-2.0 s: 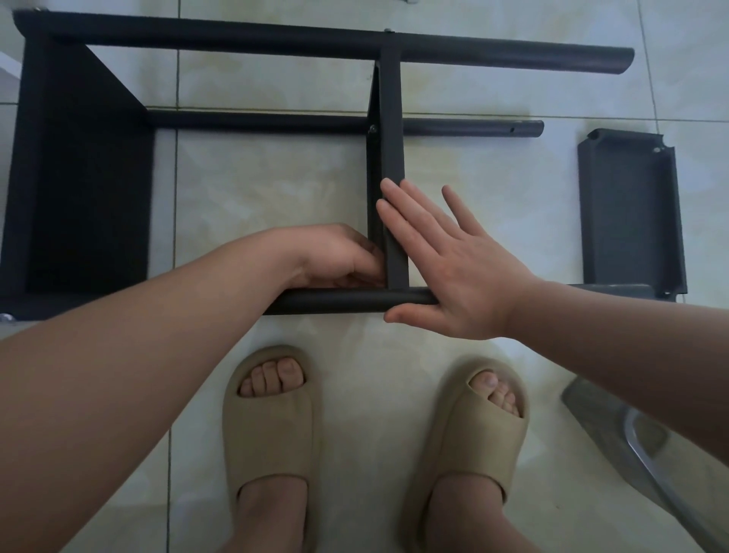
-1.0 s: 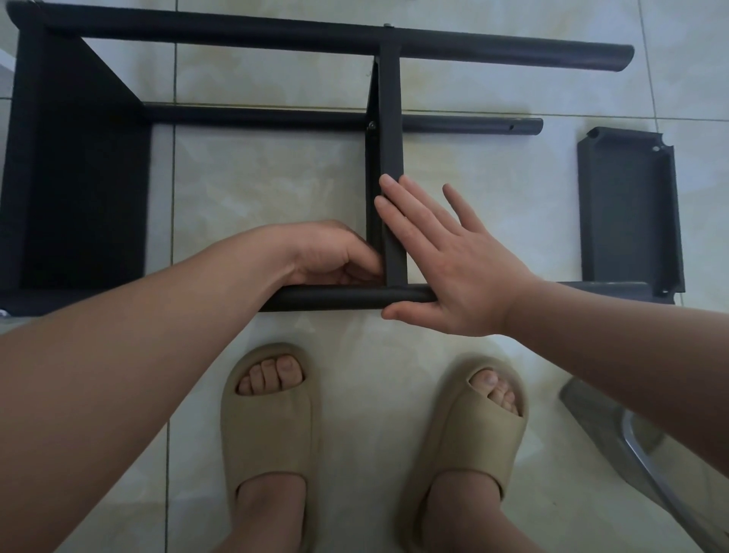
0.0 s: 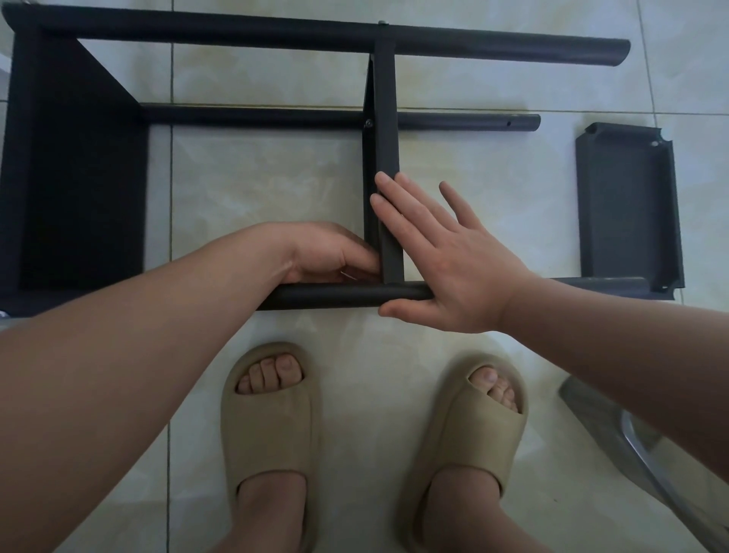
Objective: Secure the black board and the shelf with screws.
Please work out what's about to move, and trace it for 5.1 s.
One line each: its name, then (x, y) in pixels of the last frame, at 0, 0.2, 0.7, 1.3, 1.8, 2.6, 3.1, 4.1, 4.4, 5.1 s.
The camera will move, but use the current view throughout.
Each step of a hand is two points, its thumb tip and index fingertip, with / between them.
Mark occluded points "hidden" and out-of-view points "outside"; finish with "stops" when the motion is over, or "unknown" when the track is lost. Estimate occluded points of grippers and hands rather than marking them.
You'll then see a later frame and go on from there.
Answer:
left hand: (381, 279)/(391, 286) (379, 285)/(393, 291) (377, 284)/(395, 290) (377, 279)/(392, 290) (380, 284)/(390, 291) (373, 283)/(391, 288) (375, 277)/(388, 280) (374, 278)/(391, 281) (376, 282)/(389, 288) (375, 278)/(390, 269)

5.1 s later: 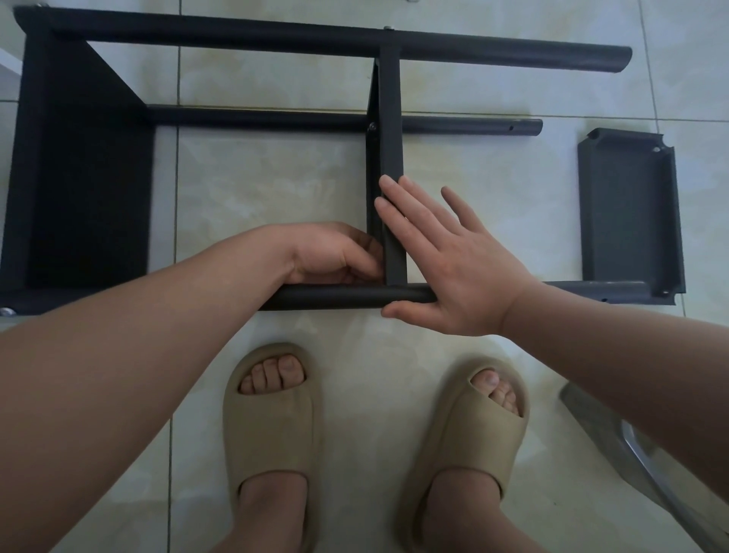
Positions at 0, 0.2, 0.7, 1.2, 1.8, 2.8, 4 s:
left hand: (378, 281)/(393, 272) (379, 280)/(395, 280) (380, 281)/(394, 268) (376, 281)/(391, 272) (379, 280)/(391, 284) stops

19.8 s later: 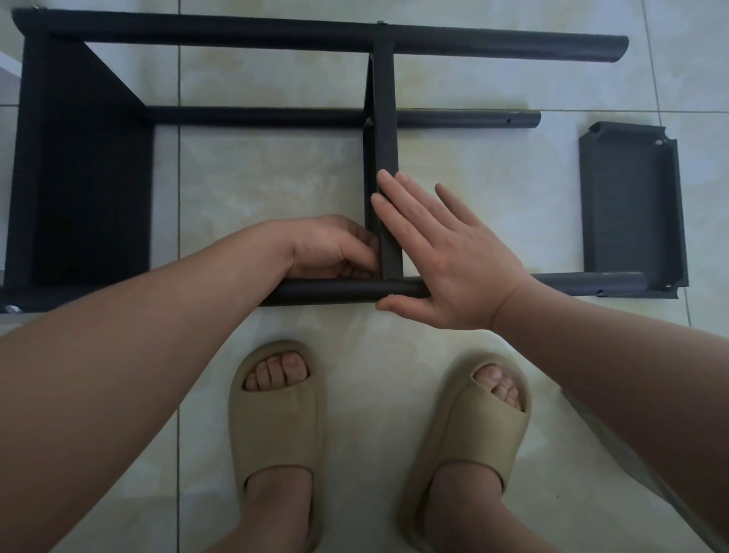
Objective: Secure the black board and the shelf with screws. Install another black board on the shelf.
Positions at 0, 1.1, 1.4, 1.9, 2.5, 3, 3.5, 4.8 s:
black metal shelf rack: (380, 151) (380, 163) (381, 168) (385, 101) (415, 251) hidden hidden hidden
left hand: (377, 272)/(390, 273) (364, 257)/(362, 270) (352, 272)/(336, 298) (443, 248)/(462, 193) outside unknown
right hand: (375, 291)/(384, 191) (379, 302)/(377, 197) (476, 305)/(465, 275) (540, 240)/(556, 226) unknown

